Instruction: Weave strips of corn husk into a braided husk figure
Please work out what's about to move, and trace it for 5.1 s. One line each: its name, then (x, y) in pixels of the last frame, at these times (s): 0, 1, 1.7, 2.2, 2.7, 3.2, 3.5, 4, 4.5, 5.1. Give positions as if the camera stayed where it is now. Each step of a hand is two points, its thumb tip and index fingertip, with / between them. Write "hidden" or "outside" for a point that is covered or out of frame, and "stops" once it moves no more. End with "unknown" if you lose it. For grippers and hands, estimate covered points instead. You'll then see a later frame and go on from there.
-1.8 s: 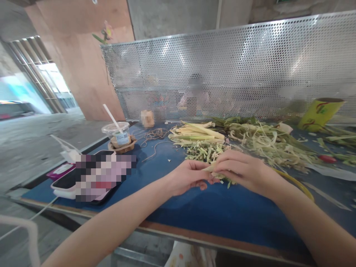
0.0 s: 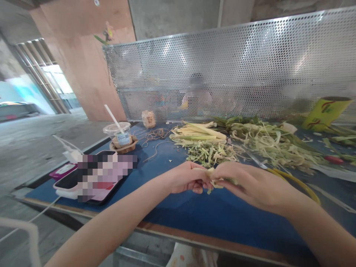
pale woven corn husk strips: (213, 177) (216, 178) (212, 168) (205, 165) (208, 159) (214, 167) (218, 162) (215, 157) (209, 168) (212, 170)
left hand: (214, 182)/(212, 185) (213, 179)/(209, 181) (211, 170)/(208, 171) (215, 177)/(210, 168) (208, 158)/(206, 160) (210, 162)/(214, 155) (209, 163)/(214, 154) (201, 152)/(206, 151) (212, 155)/(217, 154) (216, 158)/(218, 170)
right hand: (223, 182)/(214, 182) (218, 170)/(212, 171) (218, 175)/(207, 172) (216, 178)/(214, 159) (224, 179)/(217, 178) (202, 175)/(200, 163) (207, 168)/(208, 165) (211, 162)/(216, 168) (210, 160)/(208, 174) (217, 158)/(209, 158)

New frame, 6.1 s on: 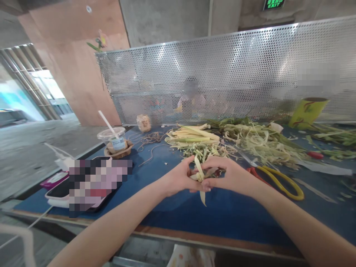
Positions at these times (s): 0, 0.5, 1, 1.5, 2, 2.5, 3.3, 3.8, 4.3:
pale woven corn husk strips: (200, 177) (205, 167) (206, 167) (208, 163) (203, 160) (203, 162) stops
left hand: (211, 190)/(199, 156) (209, 180)/(186, 146) (210, 184)/(194, 151) (196, 157)/(196, 164) (207, 162)/(203, 152) (210, 162)/(209, 173) (205, 162)/(202, 166) (207, 165)/(203, 174) (202, 159)/(199, 148)
right hand: (202, 184)/(197, 176) (201, 176)/(200, 171) (202, 164)/(204, 164) (204, 161)/(209, 168) (205, 159)/(201, 165) (205, 159)/(209, 165) (206, 170)/(211, 178) (210, 174)/(219, 184) unknown

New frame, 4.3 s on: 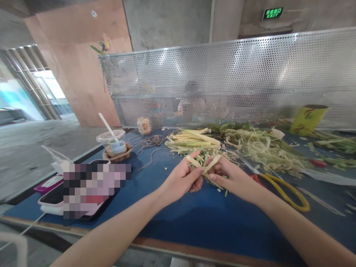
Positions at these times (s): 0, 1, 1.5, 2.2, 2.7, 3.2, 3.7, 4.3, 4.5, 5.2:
pale woven corn husk strips: (204, 170) (210, 166) (210, 172) (203, 166) (202, 176) (201, 174) (201, 166) (203, 162) (204, 165) (201, 171)
left hand: (205, 167)/(201, 154) (211, 180)/(201, 157) (205, 171)/(200, 187) (193, 155)/(192, 170) (205, 176)/(209, 172) (205, 169)/(206, 167) (202, 169)/(202, 158) (204, 166)/(203, 164) (207, 171)/(205, 165) (203, 171)/(203, 171)

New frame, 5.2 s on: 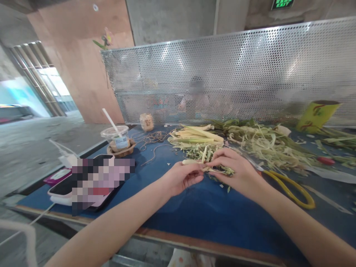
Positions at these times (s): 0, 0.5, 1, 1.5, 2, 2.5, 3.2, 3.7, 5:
left hand: (205, 166)/(205, 167) (211, 167)/(213, 165) (215, 170)/(216, 172) (212, 165)/(210, 173) (215, 172)/(207, 172) (211, 164)/(212, 171) (210, 164)/(212, 170) (211, 164)/(213, 169) (213, 173)/(215, 164)
right hand: (214, 169)/(209, 168) (210, 168)/(217, 175) (209, 165)/(224, 179) (218, 167)/(212, 166) (215, 167)/(210, 172) (215, 169)/(209, 172) (219, 167)/(212, 167) (218, 167)/(209, 165) (222, 171)/(215, 173)

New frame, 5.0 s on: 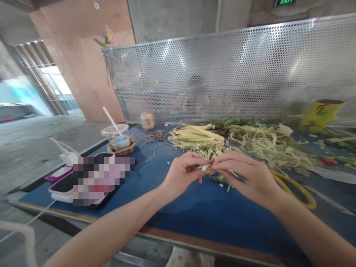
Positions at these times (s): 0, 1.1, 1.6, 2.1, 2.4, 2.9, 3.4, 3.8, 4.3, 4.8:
pale woven corn husk strips: (207, 168) (213, 163) (212, 158) (209, 165) (211, 163) (211, 164) (206, 163) (208, 162) (207, 163) (212, 169)
left hand: (212, 172)/(215, 163) (209, 164)/(203, 143) (206, 163)/(205, 149) (210, 165)/(212, 152) (209, 168)/(213, 158) (215, 169)/(210, 173) (210, 166)/(206, 167) (206, 160)/(205, 165) (204, 159)/(208, 150) (207, 163)/(211, 153)
right hand: (222, 170)/(214, 172) (210, 170)/(206, 160) (217, 160)/(216, 155) (214, 168)/(204, 163) (219, 160)/(214, 159) (219, 158)/(219, 153) (210, 171)/(219, 180) (221, 168)/(231, 184) (207, 169)/(201, 157) (204, 172)/(208, 173)

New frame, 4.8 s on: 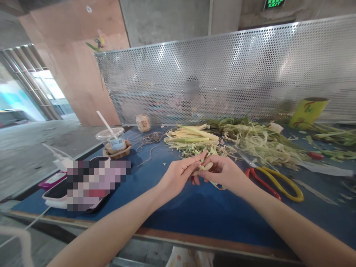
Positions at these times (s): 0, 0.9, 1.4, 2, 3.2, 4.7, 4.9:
left hand: (200, 162)/(204, 152) (204, 170)/(196, 148) (207, 169)/(208, 161) (207, 168)/(204, 173) (201, 162)/(204, 168) (203, 172)/(206, 161) (200, 170)/(200, 174)
right hand: (197, 171)/(202, 172) (204, 161)/(205, 162) (205, 162)/(204, 158) (207, 162)/(218, 178) (207, 170)/(218, 182) (203, 168)/(206, 168) (201, 171)/(202, 173)

